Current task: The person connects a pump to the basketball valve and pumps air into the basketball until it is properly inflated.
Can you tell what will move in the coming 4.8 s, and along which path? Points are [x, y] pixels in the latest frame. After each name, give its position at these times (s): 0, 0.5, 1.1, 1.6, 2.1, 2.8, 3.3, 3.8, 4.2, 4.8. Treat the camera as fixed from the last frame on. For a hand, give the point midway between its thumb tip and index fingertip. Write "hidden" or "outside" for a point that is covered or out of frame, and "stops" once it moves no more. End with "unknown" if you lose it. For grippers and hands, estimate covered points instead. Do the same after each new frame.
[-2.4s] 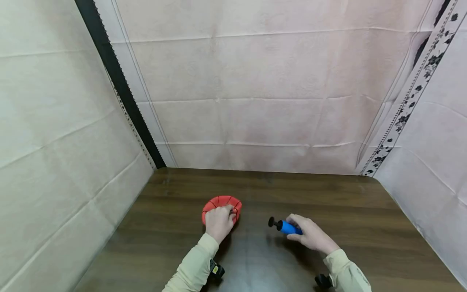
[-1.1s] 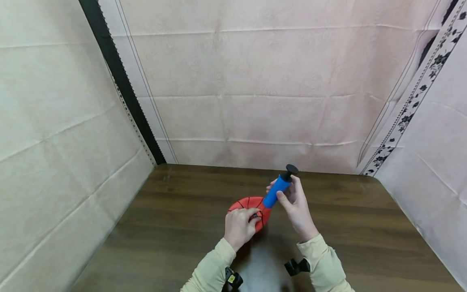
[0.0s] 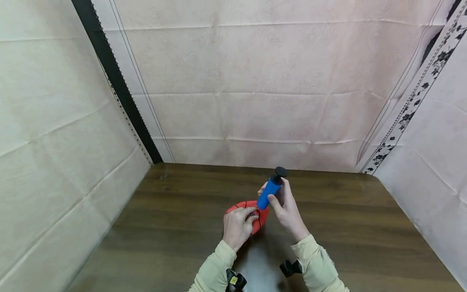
small red basketball: [247, 216] [244, 213] [249, 218] [225, 203] [218, 207] [205, 234] stops
blue hand pump with black plunger: [269, 192] [272, 192] [274, 197] [258, 206] [254, 209] [261, 219] [255, 215] [251, 216] [250, 218] [252, 220]
left hand: [257, 212] [259, 210] [260, 211] [237, 204] [232, 212] [268, 217] [263, 213] [260, 214] [258, 215] [260, 219]
right hand: [267, 185] [270, 184] [274, 190] [260, 203] [260, 206] [269, 207] [288, 207] [295, 205] [284, 208] [266, 217]

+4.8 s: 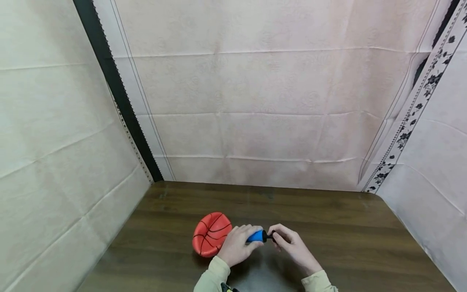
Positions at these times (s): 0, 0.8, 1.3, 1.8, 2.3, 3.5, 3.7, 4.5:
right hand: [269, 233] [289, 232] [266, 235] [281, 229] [278, 232] [291, 230] [290, 233] [269, 238]

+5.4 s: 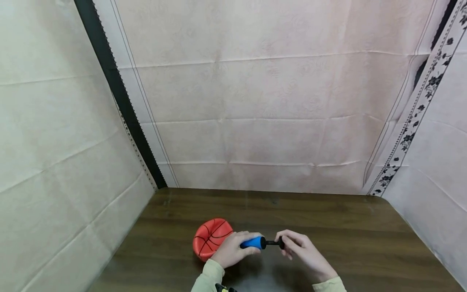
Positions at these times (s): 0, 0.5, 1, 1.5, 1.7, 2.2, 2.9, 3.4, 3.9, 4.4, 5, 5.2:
right hand: [278, 240] [296, 233] [271, 241] [269, 242] [275, 239] [297, 235] [293, 236] [270, 244] stops

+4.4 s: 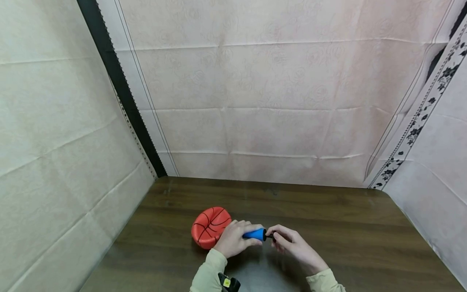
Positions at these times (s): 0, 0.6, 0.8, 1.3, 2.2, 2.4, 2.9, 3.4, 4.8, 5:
right hand: [268, 235] [270, 236] [270, 237] [299, 231] [269, 238] [268, 237] [279, 230] [287, 231] [275, 241] [289, 236]

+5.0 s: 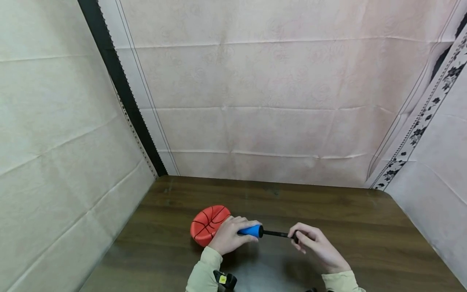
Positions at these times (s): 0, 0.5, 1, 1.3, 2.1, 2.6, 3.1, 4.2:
blue hand pump with black plunger: [250, 231] [250, 232] [256, 236] [257, 236] [254, 235] [257, 236] [259, 239] [250, 232]
left hand: [259, 232] [259, 232] [265, 237] [266, 238] [262, 236] [266, 237] [267, 240] [258, 232]
right hand: [290, 236] [294, 236] [281, 237] [272, 238] [295, 236] [291, 236] [274, 240] [297, 233]

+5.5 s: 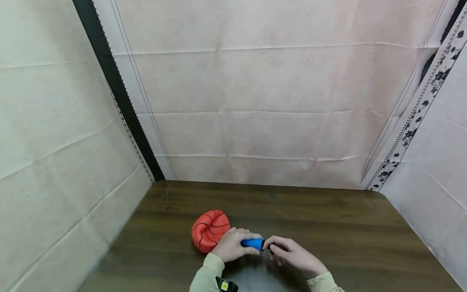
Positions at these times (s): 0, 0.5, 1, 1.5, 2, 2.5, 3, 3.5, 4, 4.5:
left hand: [260, 245] [260, 247] [254, 237] [254, 238] [258, 243] [257, 246] [251, 241] [249, 240] [254, 246] [259, 250]
right hand: [265, 248] [266, 251] [295, 240] [291, 239] [268, 243] [262, 248] [284, 244] [291, 243] [267, 247] [267, 253]

